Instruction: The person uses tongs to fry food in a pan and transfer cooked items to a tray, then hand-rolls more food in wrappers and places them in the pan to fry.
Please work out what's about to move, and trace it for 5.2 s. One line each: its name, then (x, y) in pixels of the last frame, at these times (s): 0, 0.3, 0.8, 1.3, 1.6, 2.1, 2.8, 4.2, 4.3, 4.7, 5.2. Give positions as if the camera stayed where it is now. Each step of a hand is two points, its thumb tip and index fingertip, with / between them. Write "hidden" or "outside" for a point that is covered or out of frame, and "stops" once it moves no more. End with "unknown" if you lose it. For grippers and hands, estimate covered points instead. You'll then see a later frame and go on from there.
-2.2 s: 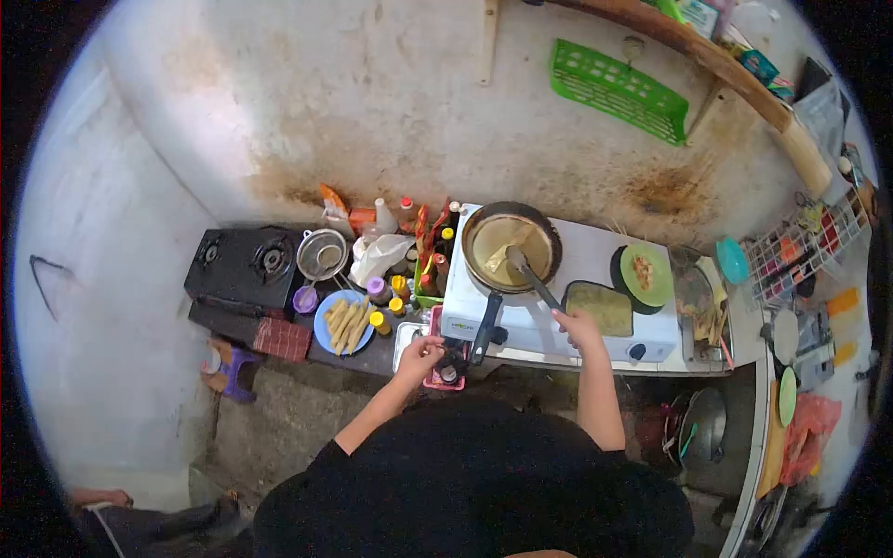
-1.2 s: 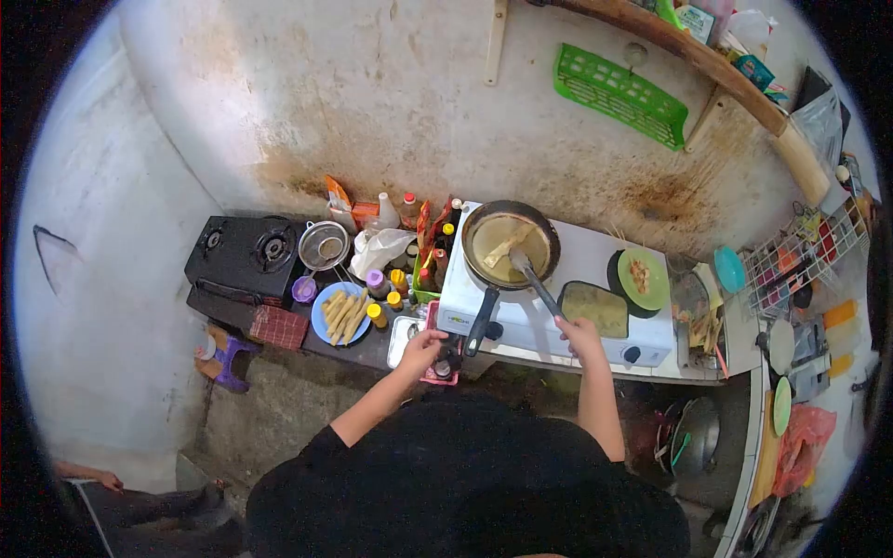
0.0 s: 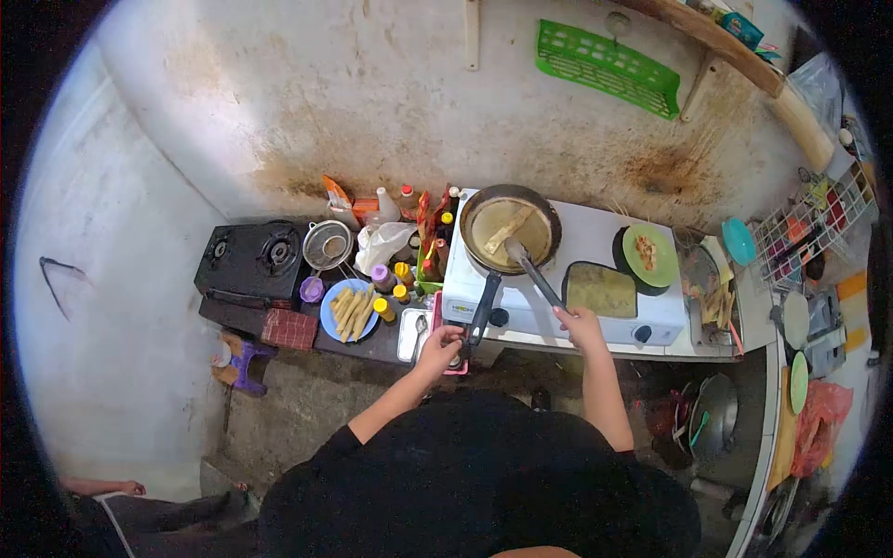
black and steel tongs: (537, 276) (542, 284) (555, 268) (538, 264) (532, 277) (528, 279) (529, 265) (523, 265) (515, 255) (523, 252) (563, 214)
left hand: (460, 343)/(460, 331) (469, 341)/(469, 327) (471, 338)/(470, 328) (496, 336)/(496, 324) (531, 308)/(528, 324) (538, 301)/(528, 319) (546, 288)/(539, 303) (444, 329)/(458, 331) (445, 329)/(457, 331) (441, 323)/(452, 326) (460, 317)/(469, 313)
right hand: (555, 309)/(563, 321) (558, 319)/(567, 331) (568, 307)/(577, 315) (544, 306)/(558, 313) (536, 296)/(529, 322) (531, 299)/(520, 314) (540, 285)/(531, 304) (549, 290)/(558, 263) (541, 281)/(551, 259) (546, 279)/(562, 264) (589, 237)/(594, 209)

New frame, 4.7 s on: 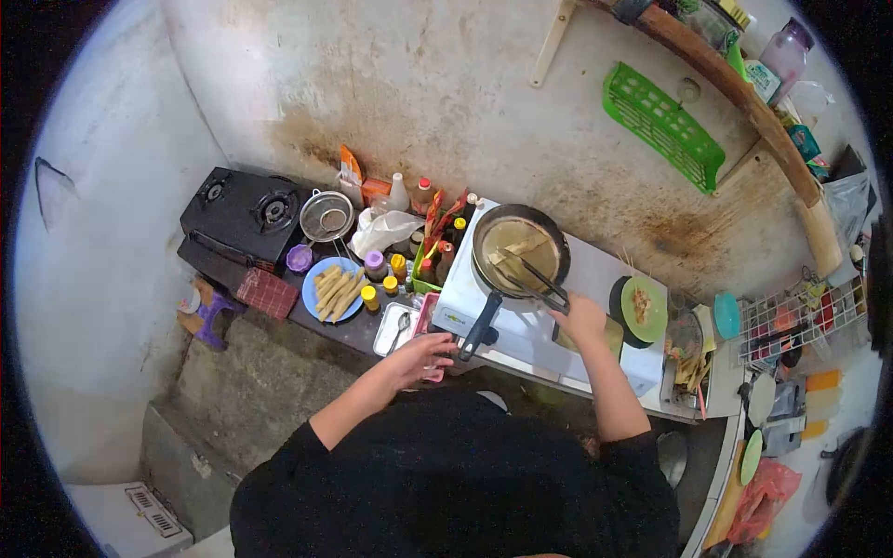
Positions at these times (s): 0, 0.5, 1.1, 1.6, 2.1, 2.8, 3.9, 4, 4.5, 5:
black and steel tongs: (536, 282) (582, 255) (556, 234) (560, 238) (583, 257) (587, 287) (566, 264) (569, 259) (558, 256) (553, 262)
left hand: (444, 336)/(452, 339) (464, 334)/(472, 331) (492, 349)/(496, 344) (454, 354)/(460, 350) (473, 344)/(479, 342) (472, 347)/(479, 345) (456, 341)/(464, 337) (462, 344)/(469, 342) (467, 351)/(476, 348) (455, 349)/(464, 349)
right hand: (552, 314)/(571, 303) (601, 282)/(613, 257) (593, 228)/(592, 218) (596, 238)/(596, 227) (615, 265)/(614, 259) (614, 302)/(626, 302) (598, 278)/(604, 261) (603, 267)/(606, 249) (590, 272)/(599, 255) (583, 282)/(591, 268)

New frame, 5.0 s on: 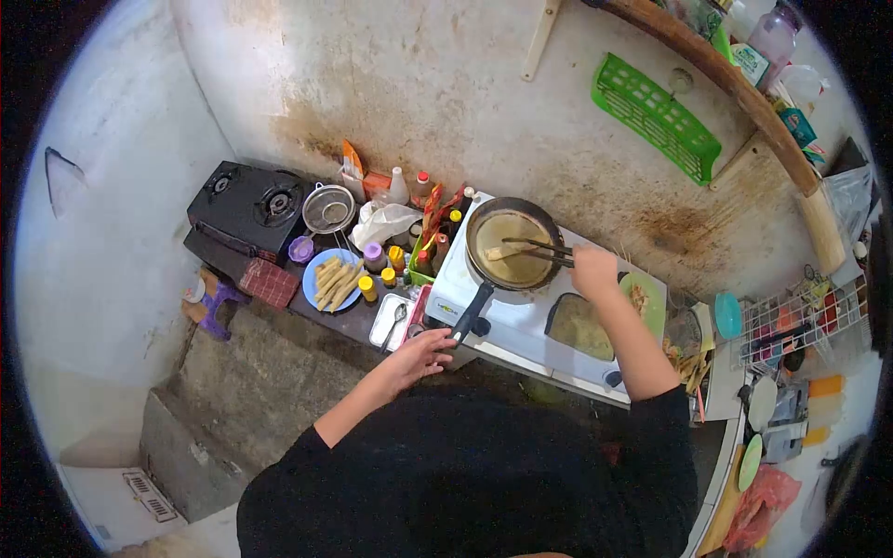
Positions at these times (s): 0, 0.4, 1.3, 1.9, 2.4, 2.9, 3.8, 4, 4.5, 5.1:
black and steel tongs: (541, 251) (544, 255) (548, 286) (535, 282) (529, 280) (533, 283) (545, 273) (563, 273) (569, 252) (598, 265)
left hand: (439, 333)/(450, 335) (434, 328)/(445, 331) (417, 336)/(429, 338) (418, 335)/(432, 338) (417, 335)/(430, 339) (417, 335)/(431, 338) (411, 326)/(424, 329) (411, 323)/(423, 326) (446, 328)/(459, 329) (495, 342)/(504, 340)
right hand: (572, 271)/(580, 257) (570, 282)/(579, 270) (556, 322)/(576, 315) (546, 318)/(563, 311) (538, 319)/(558, 311) (540, 317)/(556, 316) (552, 311)/(570, 306) (571, 307)/(590, 304) (584, 284)/(600, 281) (611, 295)/(623, 293)

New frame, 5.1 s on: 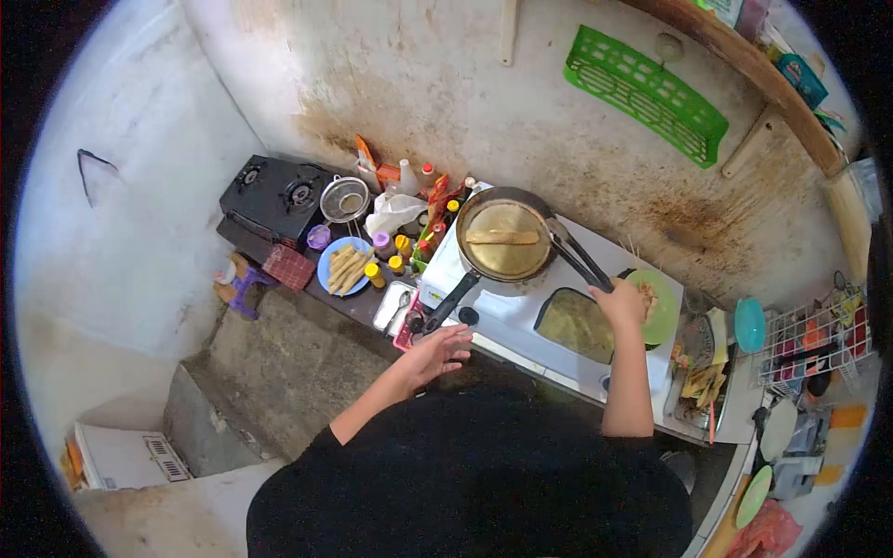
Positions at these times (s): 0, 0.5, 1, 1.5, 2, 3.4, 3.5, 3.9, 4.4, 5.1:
black and steel tongs: (580, 257) (566, 271) (524, 256) (497, 228) (499, 226) (542, 260) (539, 261) (523, 259) (516, 268) (524, 262)
fried spring roll: (502, 237) (502, 237) (502, 237) (491, 216) (492, 215) (519, 237) (517, 238) (502, 240) stops
left hand: (453, 329)/(467, 329) (422, 342)/(436, 339) (429, 326)/(445, 327) (407, 324)/(425, 327) (392, 322)/(409, 324) (413, 329)/(429, 330) (413, 328)/(430, 328) (414, 322)/(431, 324) (402, 308)/(420, 312) (414, 297)/(430, 300)
right hand: (592, 290)/(610, 290) (578, 308)/(601, 290) (548, 281)/(553, 266) (515, 251)/(521, 236) (524, 247)/(525, 239) (551, 289)/(568, 290) (546, 293)/(565, 292) (533, 294)/(553, 287) (525, 304)/(545, 292) (535, 292)/(556, 290)

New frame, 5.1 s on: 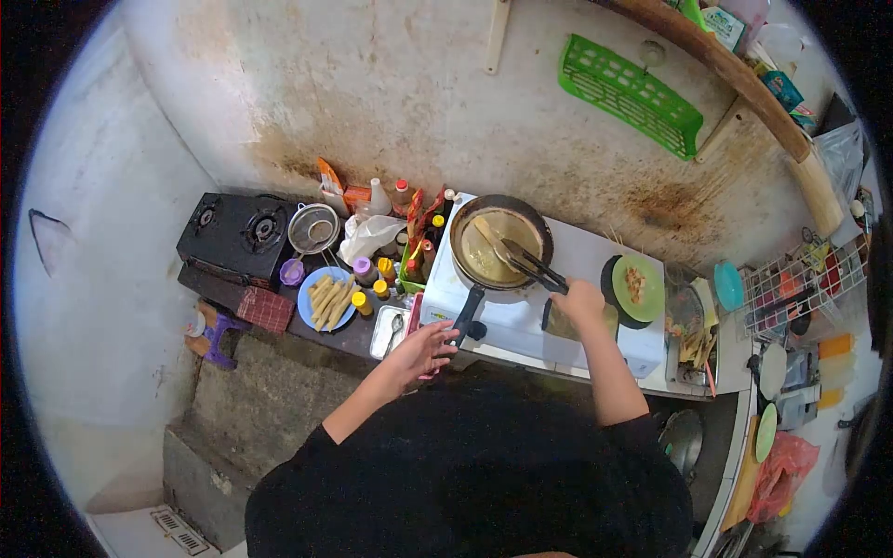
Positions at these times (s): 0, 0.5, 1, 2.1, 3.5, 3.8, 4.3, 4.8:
fried spring roll: (495, 243) (495, 247) (508, 240) (511, 252) (496, 254) (495, 254) (500, 249) (499, 244)
left hand: (439, 325)/(453, 324) (455, 324)/(469, 323) (467, 332)/(481, 329) (467, 346)/(481, 342) (435, 338)/(450, 337) (436, 338)/(451, 337) (442, 337)/(456, 336) (431, 336)/(446, 336)

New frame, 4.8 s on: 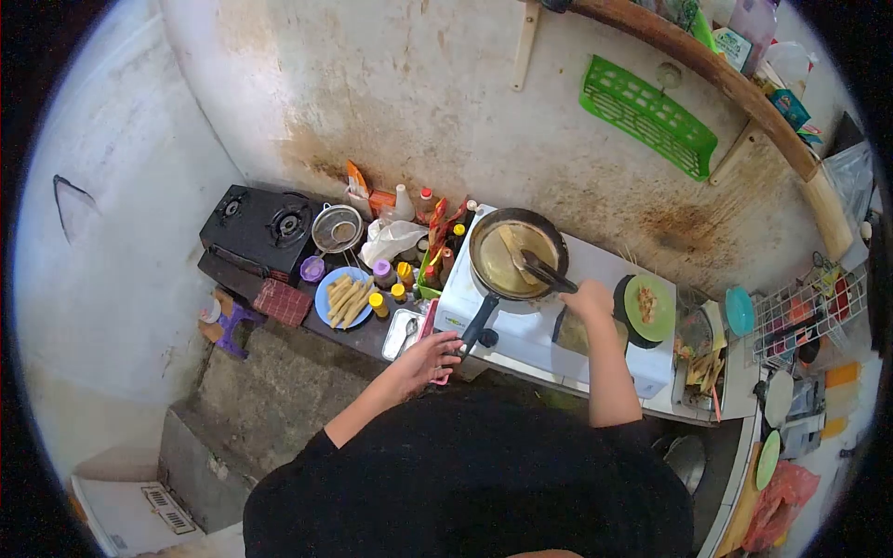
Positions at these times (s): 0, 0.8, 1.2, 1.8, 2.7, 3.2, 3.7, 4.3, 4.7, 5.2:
black and steel tongs: (548, 275) (573, 272) (569, 280) (553, 274) (558, 281) (557, 303) (571, 313) (576, 310) (586, 285) (583, 289)
fried spring roll: (515, 252) (519, 260) (519, 260) (521, 269) (544, 237) (548, 248) (566, 260) (566, 258) (577, 227) (574, 233)
left hand: (443, 335)/(458, 337) (449, 337)/(464, 339) (461, 347)/(475, 346) (473, 371)/(484, 367) (475, 371)/(486, 365) (478, 362)/(488, 359) (476, 352)/(488, 350) stops
right hand: (562, 298)/(581, 298) (590, 291)/(607, 302) (593, 297)/(605, 308) (578, 283)/(589, 290) (569, 314)/(576, 311) (558, 339)/(573, 330) (570, 349)/(586, 344) (578, 349)/(596, 343) (586, 324)/(601, 316) (584, 326)/(601, 317)

